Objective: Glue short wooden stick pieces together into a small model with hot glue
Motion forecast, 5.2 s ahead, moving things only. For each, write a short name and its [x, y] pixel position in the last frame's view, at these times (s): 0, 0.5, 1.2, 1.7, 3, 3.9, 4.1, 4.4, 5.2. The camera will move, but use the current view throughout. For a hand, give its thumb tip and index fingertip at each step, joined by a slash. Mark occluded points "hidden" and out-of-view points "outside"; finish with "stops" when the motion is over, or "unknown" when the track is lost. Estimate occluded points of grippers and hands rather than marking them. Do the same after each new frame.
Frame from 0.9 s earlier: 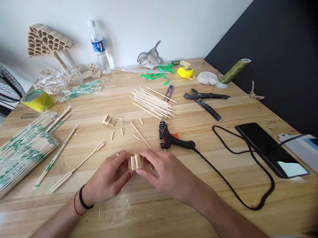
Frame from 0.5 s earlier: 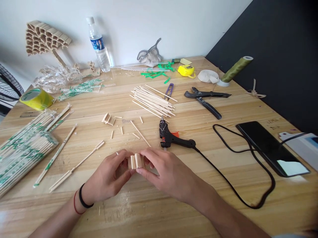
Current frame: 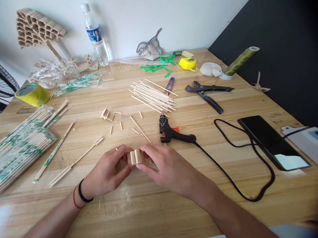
left hand: [133, 163]/[136, 158] [132, 164]/[136, 158] [132, 163]/[134, 161] [133, 162]/[133, 164] [135, 164]/[134, 167] [136, 164]/[130, 168] stops
right hand: [138, 165]/[139, 159] [137, 165]/[137, 158] [134, 165]/[136, 157] [136, 162]/[137, 159] [131, 159]/[137, 163] [133, 159]/[141, 162] stops

